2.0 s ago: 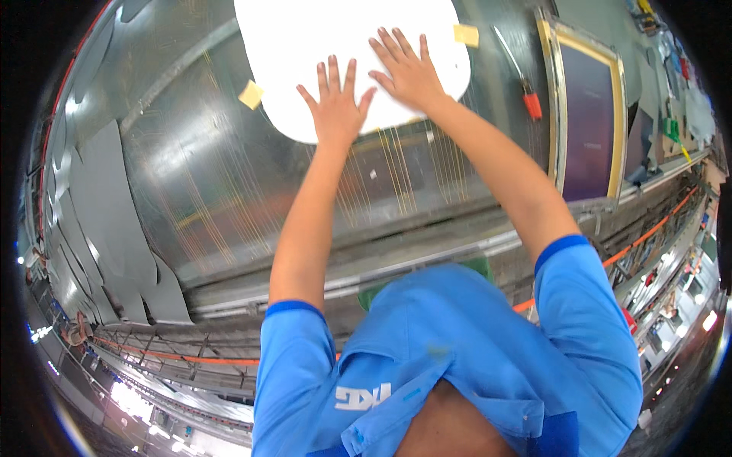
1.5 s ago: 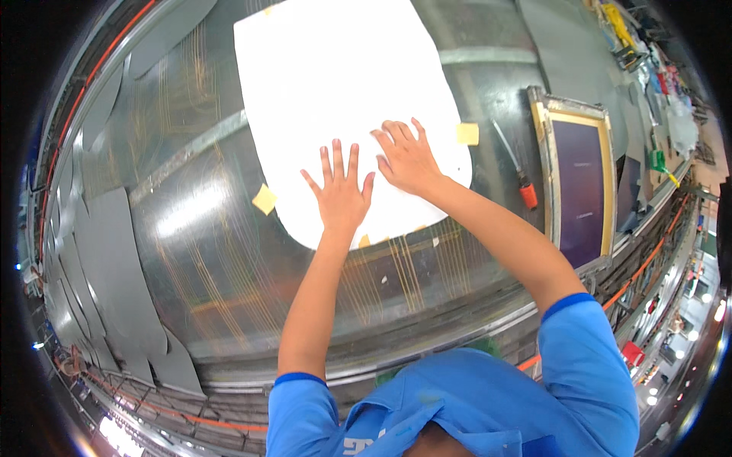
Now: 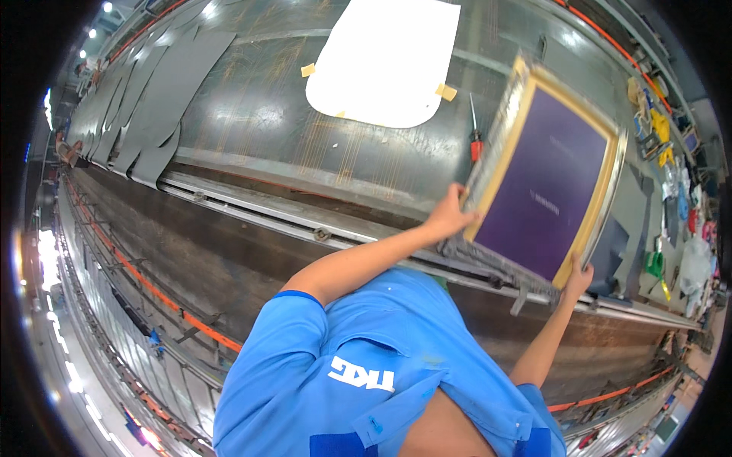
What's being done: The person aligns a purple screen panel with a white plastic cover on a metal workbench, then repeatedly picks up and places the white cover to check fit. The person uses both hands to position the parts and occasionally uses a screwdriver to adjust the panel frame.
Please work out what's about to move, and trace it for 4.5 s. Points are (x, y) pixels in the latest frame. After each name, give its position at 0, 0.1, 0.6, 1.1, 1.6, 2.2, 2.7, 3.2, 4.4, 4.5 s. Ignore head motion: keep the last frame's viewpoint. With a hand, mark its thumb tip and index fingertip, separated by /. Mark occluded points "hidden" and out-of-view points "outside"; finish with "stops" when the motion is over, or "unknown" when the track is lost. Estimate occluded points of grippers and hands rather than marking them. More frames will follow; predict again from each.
purple printing screen frame: (542, 183) (518, 156) (366, 129) (367, 132) (357, 132) (364, 125) stops
left hand: (479, 215)/(459, 191) (451, 186)/(424, 167) (299, 161)/(285, 146) (301, 167)/(288, 150) (292, 144)/(277, 122) (301, 133)/(292, 115) stops
right hand: (574, 253)/(582, 258) (556, 228)/(570, 230) (415, 183)/(438, 172) (412, 192)/(434, 180) (417, 171)/(446, 158) (421, 155)/(443, 139) stops

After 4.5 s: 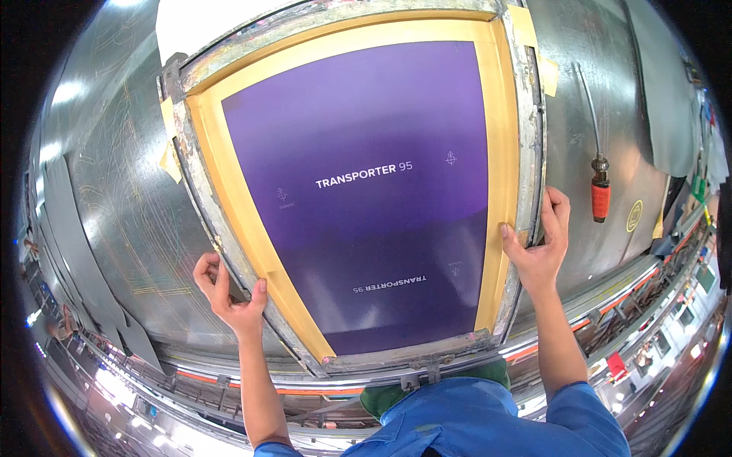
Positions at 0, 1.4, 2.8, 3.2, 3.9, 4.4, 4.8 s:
left hand: (264, 278)/(227, 254) (396, 231)/(370, 178) (392, 227)/(367, 174) (364, 226)/(352, 181) (273, 266)/(216, 249) (271, 271)/(219, 253) (267, 272)/(222, 251)
right hand: (505, 230)/(535, 188) (507, 224)/(545, 177) (510, 213)/(541, 178) (510, 215)/(539, 179) (510, 218)/(542, 179) (511, 225)/(543, 186) (508, 229)/(540, 186)

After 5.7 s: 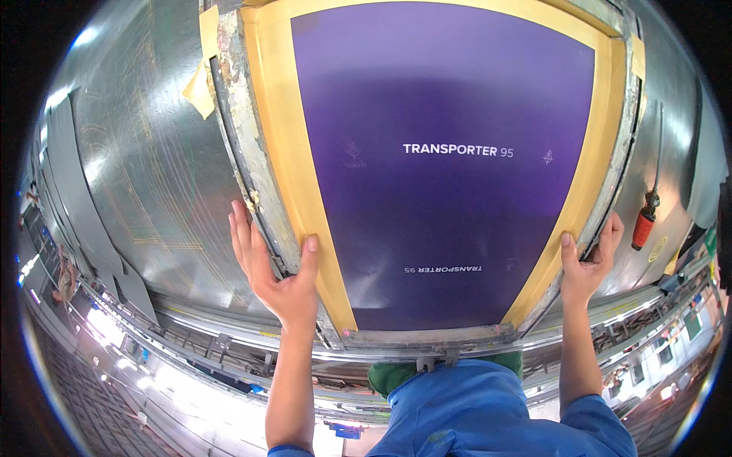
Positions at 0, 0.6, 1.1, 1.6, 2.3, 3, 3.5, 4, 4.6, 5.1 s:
purple printing screen frame: (440, 183) (441, 182) (447, 235) (441, 224) (458, 216) (453, 193) (456, 200) (462, 188) (449, 213) (463, 196)
left hand: (313, 236)/(255, 207) (310, 233)/(260, 205) (300, 221)/(235, 204) (350, 281)/(300, 261) (353, 248)/(314, 229) (371, 231)/(326, 212) (372, 231)/(327, 214) unknown
right hand: (564, 233)/(601, 206) (562, 231)/(598, 203) (557, 226)/(602, 203) (448, 329)/(463, 318) (476, 312)/(483, 298) (463, 263)/(481, 256) (464, 271)/(478, 262) (463, 270)/(476, 261) (467, 295)/(484, 278) (467, 305)/(475, 286)

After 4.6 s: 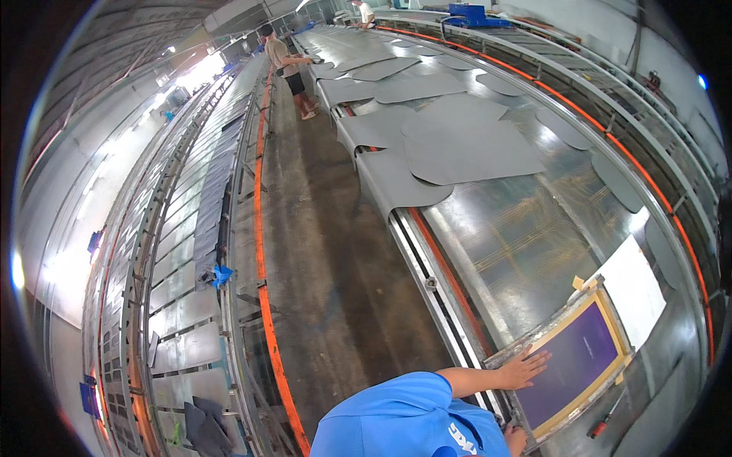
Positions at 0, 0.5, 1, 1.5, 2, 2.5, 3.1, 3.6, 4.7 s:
purple printing screen frame: (565, 366) (567, 367) (570, 367) (567, 367) (563, 375) (563, 366) (570, 377) (596, 388) outside
left hand: (530, 386)/(546, 364) (528, 388)/(540, 376) (526, 387)/(540, 375) (527, 376)/(537, 360) (510, 366)/(507, 353) (497, 350)/(493, 336) (510, 361)/(508, 345) (543, 383)/(539, 369) outside
right hand: (509, 422)/(511, 428) (506, 426)/(505, 428) (499, 428)/(502, 430) (555, 424)/(561, 433) (547, 435)/(561, 437) (541, 424)/(556, 425) (553, 434)/(568, 432) (579, 449)/(588, 450) outside

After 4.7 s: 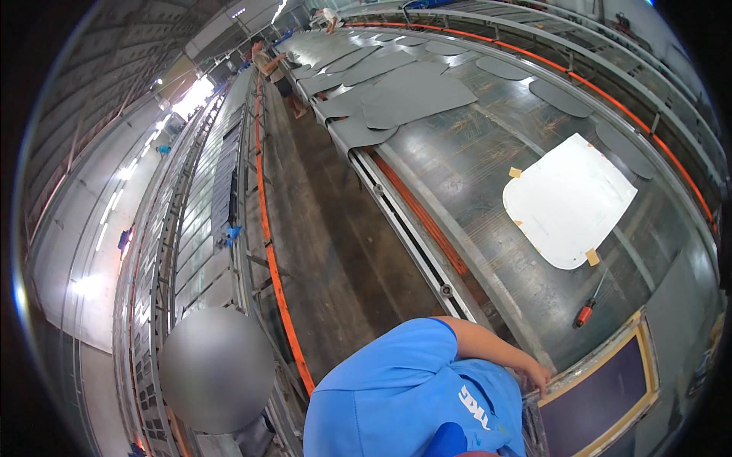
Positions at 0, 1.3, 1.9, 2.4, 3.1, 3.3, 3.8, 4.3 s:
white rounded sheet cover: (568, 201) (568, 201) (568, 201) (565, 201) (566, 173) (569, 167) hidden hidden
purple printing screen frame: (595, 400) (624, 375) stops
left hand: (543, 399)/(544, 392) (482, 276)/(488, 280) (502, 187)/(500, 185) (523, 179)/(519, 177) (516, 164)/(516, 165) (517, 162)/(518, 163) (530, 153)/(539, 149) (509, 179)/(509, 179)
right hand: outside (568, 328)/(584, 324) (597, 277)/(605, 279) (602, 245)/(600, 254) (619, 198)/(620, 205) (623, 212)/(626, 217) unknown

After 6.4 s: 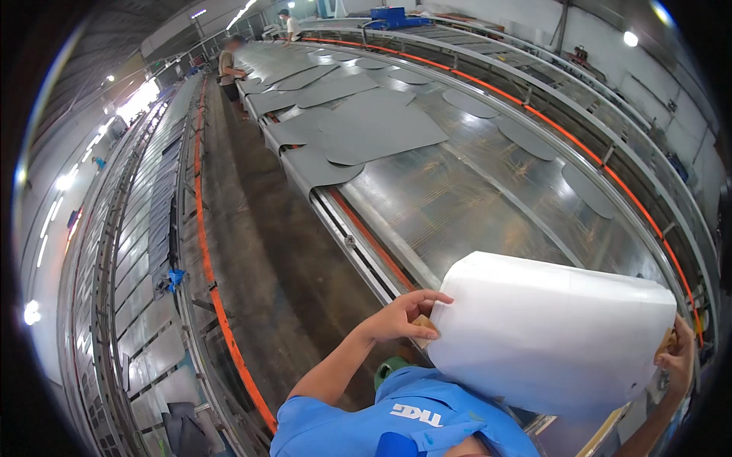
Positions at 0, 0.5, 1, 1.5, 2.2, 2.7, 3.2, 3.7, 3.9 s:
white rounded sheet cover: (551, 334) (560, 296) (605, 313) (530, 265) (481, 206) (542, 272) (499, 310) (489, 324) (485, 323)
piece of yellow masking tape: (426, 327) hidden hidden hidden (583, 304) (624, 347) (557, 363) (540, 369) (535, 370)
left hand: (438, 333)/(449, 299) (456, 339)/(445, 290) (590, 277)/(618, 157) (498, 193)/(503, 164) (388, 164)/(390, 141) (454, 213)/(461, 196) (435, 273)/(434, 265) (436, 285)/(435, 277) (434, 282)/(432, 279)
right hand: (656, 361)/(666, 309) (658, 241)/(653, 203) (618, 274)/(614, 211) (657, 361)/(702, 326) (533, 322)/(555, 300) (577, 362)/(599, 353) (518, 379)/(532, 372) (528, 373)/(524, 375) (525, 371)/(525, 374)

